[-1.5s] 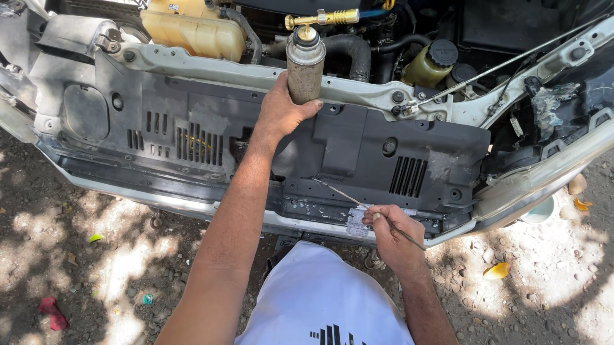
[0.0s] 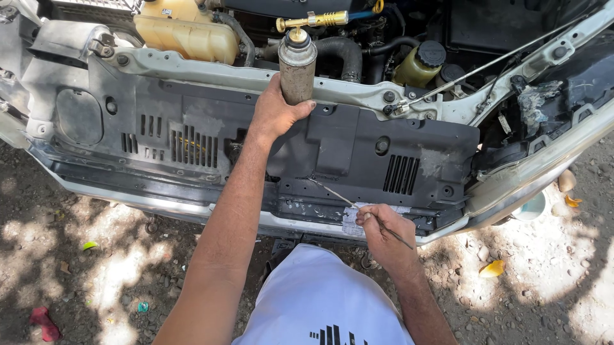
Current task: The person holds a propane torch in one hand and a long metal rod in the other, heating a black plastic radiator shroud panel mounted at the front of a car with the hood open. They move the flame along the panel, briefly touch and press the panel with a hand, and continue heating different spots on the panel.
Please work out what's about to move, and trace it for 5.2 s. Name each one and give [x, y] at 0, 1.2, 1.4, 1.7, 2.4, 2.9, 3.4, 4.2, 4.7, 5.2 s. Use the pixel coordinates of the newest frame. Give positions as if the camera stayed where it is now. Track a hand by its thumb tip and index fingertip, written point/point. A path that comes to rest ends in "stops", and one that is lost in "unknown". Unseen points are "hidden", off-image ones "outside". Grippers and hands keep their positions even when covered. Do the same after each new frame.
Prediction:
long thin metal rod: [361, 210] [360, 212] [361, 211] [361, 210] [472, 188] [461, 120] [457, 115] [461, 113] [458, 115] [459, 118]
right hand: [371, 216]/[362, 213] [366, 216]/[359, 214] [367, 215]/[361, 213] [366, 215]/[360, 213] [477, 197]/[473, 185] [469, 139]/[472, 123] [471, 135]/[470, 121] [474, 133]/[473, 118] [472, 132]/[468, 119] [469, 135]/[467, 122]

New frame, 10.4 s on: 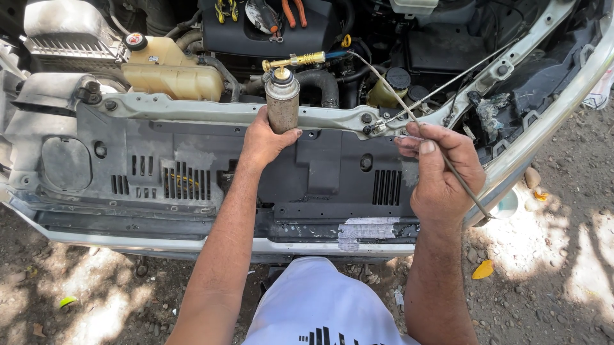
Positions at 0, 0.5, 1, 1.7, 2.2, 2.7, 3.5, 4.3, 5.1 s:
long thin metal rod: [420, 128] [419, 126] [425, 175] [366, 209] stops
right hand: [430, 142]/[427, 129] [431, 140]/[427, 128] [426, 166]/[415, 160] [370, 208]/[363, 209] [367, 207]/[360, 208] stops

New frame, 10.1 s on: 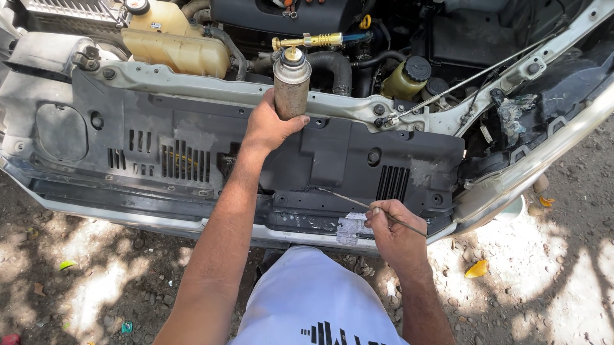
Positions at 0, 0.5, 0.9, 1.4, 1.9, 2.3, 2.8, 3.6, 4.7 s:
gas canister torch with brass nozzle: [292, 82] [292, 83] [290, 83] [290, 83] [290, 82] [290, 82] [291, 82] [291, 82] [352, 140]
long thin metal rod: [372, 209] [376, 210] [377, 211] [377, 212] [376, 212] [377, 210] [380, 214] [391, 220] [369, 158]
left hand: [306, 121]/[286, 94] [307, 121]/[287, 93] [306, 121]/[286, 93] [306, 121]/[286, 93] [306, 120]/[286, 93] [307, 120]/[285, 92] [307, 120]/[287, 92] [307, 120]/[287, 93] [338, 183]/[327, 137]
right hand: [377, 211]/[372, 207] [379, 212]/[374, 209] [381, 214]/[374, 211] [381, 214]/[373, 212] [380, 214]/[374, 210] [385, 215]/[377, 210] [387, 218]/[379, 214] [399, 223]/[391, 219] [330, 162]/[366, 132]

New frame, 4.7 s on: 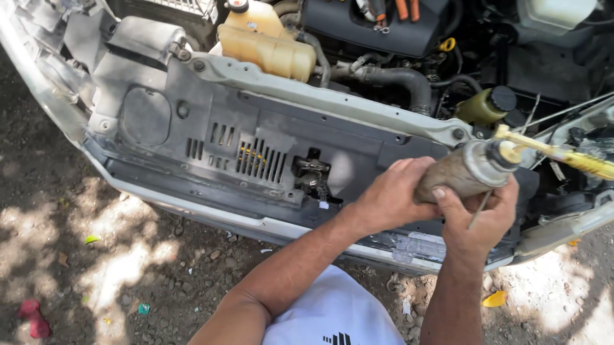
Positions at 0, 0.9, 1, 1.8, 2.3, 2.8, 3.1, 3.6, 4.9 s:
gas canister torch with brass nozzle: [468, 171] [488, 227] [504, 246] [547, 300] [572, 339] outside outside outside [398, 212]
long thin metal rod: [489, 194] [530, 249] [545, 269] [591, 334] outside outside outside outside [470, 155]
black plastic radiator shroud panel: [331, 149] [331, 149] [331, 149] [337, 130] [387, 98] [454, 55] [410, 104] [350, 154] [417, 141]
left hand: [442, 210]/[433, 162] [318, 143]/[304, 112] [335, 138]/[318, 104] [360, 104]/[321, 94] [401, 55]/[355, 46] [457, 92]/[454, 75] [387, 136]/[408, 130] [319, 190]/[337, 180] [416, 237]/[394, 194]
right hand: [442, 190]/[487, 165] [479, 242]/[516, 230] [490, 257]/[536, 246] [529, 303]/[582, 298] [555, 344]/outside outside outside outside [465, 221]/[462, 183]

